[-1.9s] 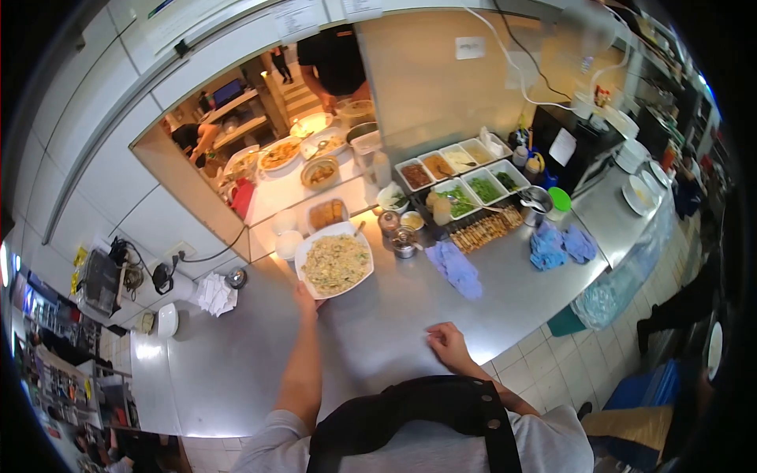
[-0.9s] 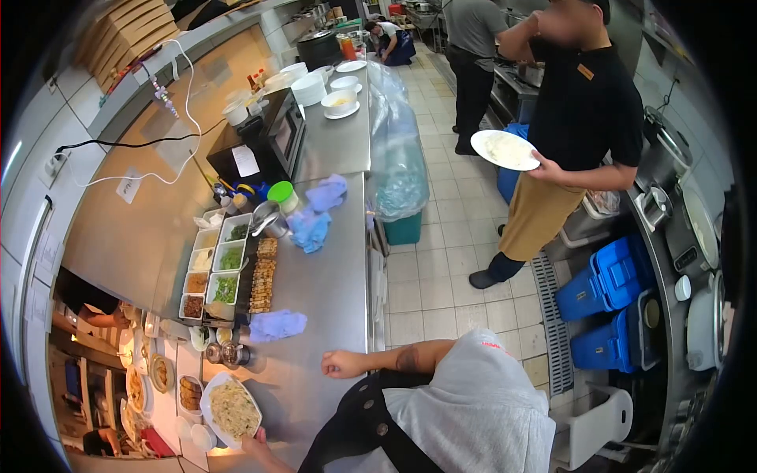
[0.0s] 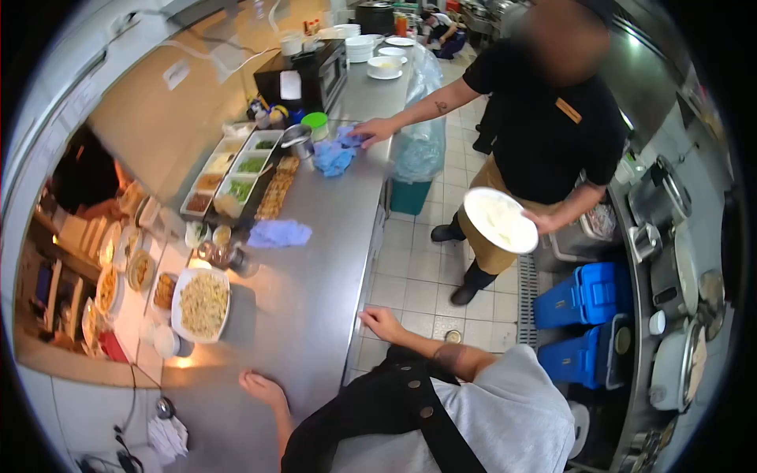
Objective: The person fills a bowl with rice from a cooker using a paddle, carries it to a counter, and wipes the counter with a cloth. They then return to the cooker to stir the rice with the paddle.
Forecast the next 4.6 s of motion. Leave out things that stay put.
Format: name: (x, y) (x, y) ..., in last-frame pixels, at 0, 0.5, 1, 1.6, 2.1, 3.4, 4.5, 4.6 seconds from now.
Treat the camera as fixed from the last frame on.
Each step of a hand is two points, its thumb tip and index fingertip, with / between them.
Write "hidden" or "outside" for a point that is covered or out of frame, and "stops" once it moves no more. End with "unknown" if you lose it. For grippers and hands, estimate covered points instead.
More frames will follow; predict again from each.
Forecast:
lavender cloth: (279, 234) (279, 234) (279, 234) (279, 232) (310, 201) (333, 185) stops
left hand: (251, 376)/(252, 373) (268, 442)/(254, 443) (263, 440)/(250, 441) (260, 422)/(251, 422) (271, 319)/(262, 319) (281, 314)/(272, 314) (294, 314)/(288, 314) (287, 330)/(278, 330)
right hand: (360, 320)/(363, 323) (400, 399)/(397, 390) (334, 352)/(329, 342) (266, 237)/(259, 234) (320, 201)/(315, 198) (333, 175)/(319, 169) (339, 268)/(325, 258) (339, 267)/(325, 257)

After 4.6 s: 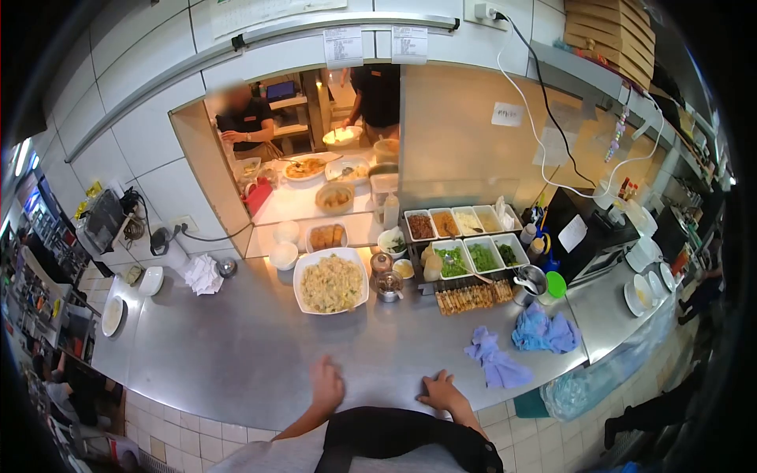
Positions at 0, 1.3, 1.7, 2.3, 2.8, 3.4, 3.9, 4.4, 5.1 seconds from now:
left hand: (339, 378)/(335, 370) (256, 371)/(241, 364) stops
right hand: (420, 401)/(426, 382) (327, 80)/(327, 56) (319, 86)/(319, 57) (318, 85)/(317, 56) (335, 87)/(336, 63) (330, 88)/(333, 62) (320, 101)/(309, 64) (348, 176)/(358, 137) (394, 393)/(401, 379)

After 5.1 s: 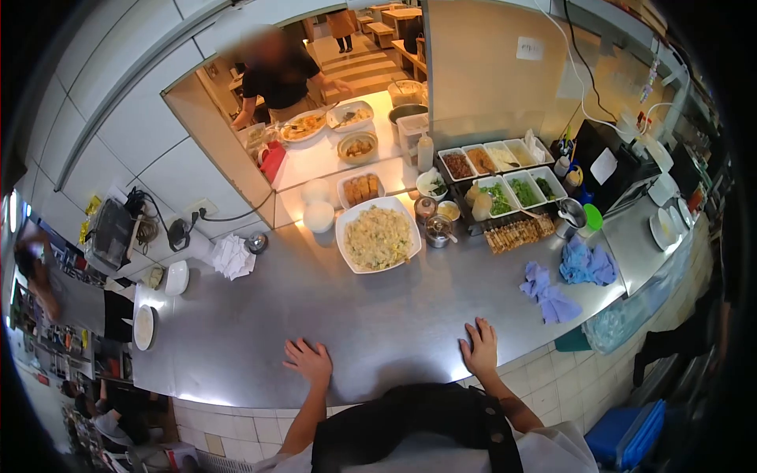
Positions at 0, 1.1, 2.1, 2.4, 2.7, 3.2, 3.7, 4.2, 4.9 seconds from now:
white paper takeout bowl: hidden hidden hidden hidden hidden (335, 330) (351, 315) (350, 467) outside
left hand: (317, 346)/(300, 341) (318, 344)/(301, 339) (332, 371)/(330, 367) (398, 472)/(391, 469) outside outside outside outside outside
right hand: (463, 342)/(469, 326) (463, 340)/(469, 325) (458, 361)/(459, 349) (397, 451)/(401, 449) (345, 420)/(339, 420) (337, 353)/(335, 349) (342, 325)/(343, 319) (381, 445)/(378, 439) (428, 348)/(430, 343)

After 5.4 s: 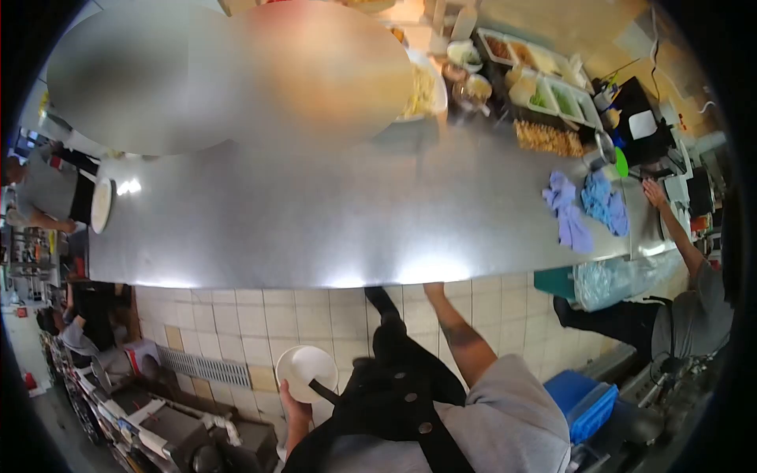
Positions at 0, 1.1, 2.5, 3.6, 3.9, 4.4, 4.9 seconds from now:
lavender cloth: (567, 212) (567, 212) (567, 212) (502, 236) (578, 228) (566, 210) (564, 210)
white paper takeout bowl: (306, 374) (288, 136) (318, 5) stops
left hand: (281, 381)/(295, 369) (244, 130)/(259, 135) (254, 139)/(241, 128) (370, 211)/(356, 192) stops
right hand: (427, 259)/(425, 255) (313, 111)/(302, 117) (352, 203)/(360, 205) (507, 246)/(491, 234) (587, 240)/(589, 219) (559, 228)/(582, 214) (560, 228)/(581, 214)

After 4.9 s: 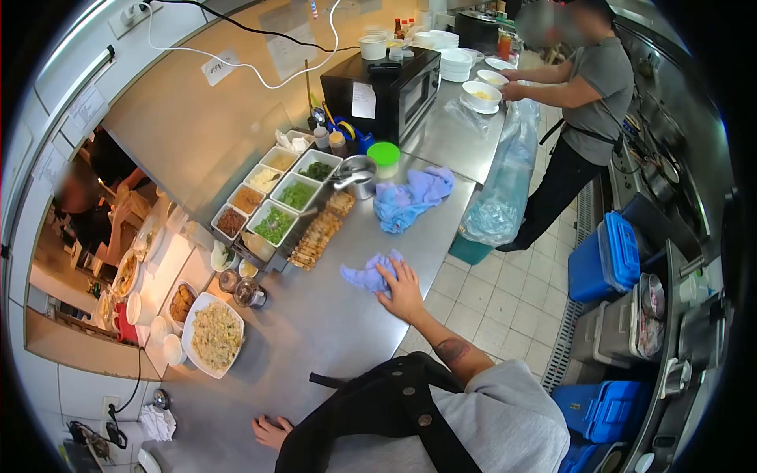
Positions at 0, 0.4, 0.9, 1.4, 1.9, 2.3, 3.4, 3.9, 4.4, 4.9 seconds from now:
left hand: (278, 419)/(262, 418) (303, 385)/(287, 380) (311, 381)/(300, 375) (312, 380)/(300, 374) (312, 380)/(299, 373) (311, 380)/(299, 374) (312, 378)/(299, 374) (312, 378)/(299, 374) (311, 378)/(298, 373) (335, 389)/(319, 370)

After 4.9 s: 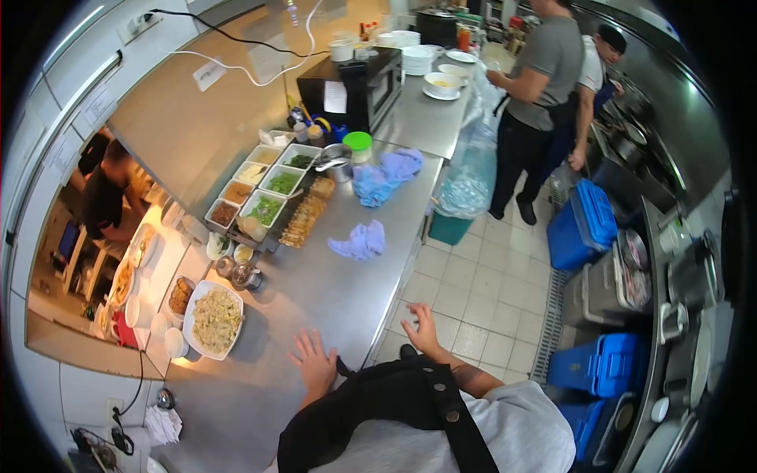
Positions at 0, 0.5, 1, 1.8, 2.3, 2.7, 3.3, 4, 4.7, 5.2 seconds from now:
left hand: (335, 352)/(317, 336) (352, 378)/(355, 376) (325, 384)/(317, 375) unknown
right hand: (403, 323)/(408, 308) (406, 405)/(407, 398) (416, 402)/(421, 393) (401, 395)/(403, 387) (407, 404)/(411, 394) (402, 396)/(405, 388) (403, 395)/(408, 388) (400, 399)/(406, 393) (408, 396)/(409, 389) (410, 395)/(412, 388)

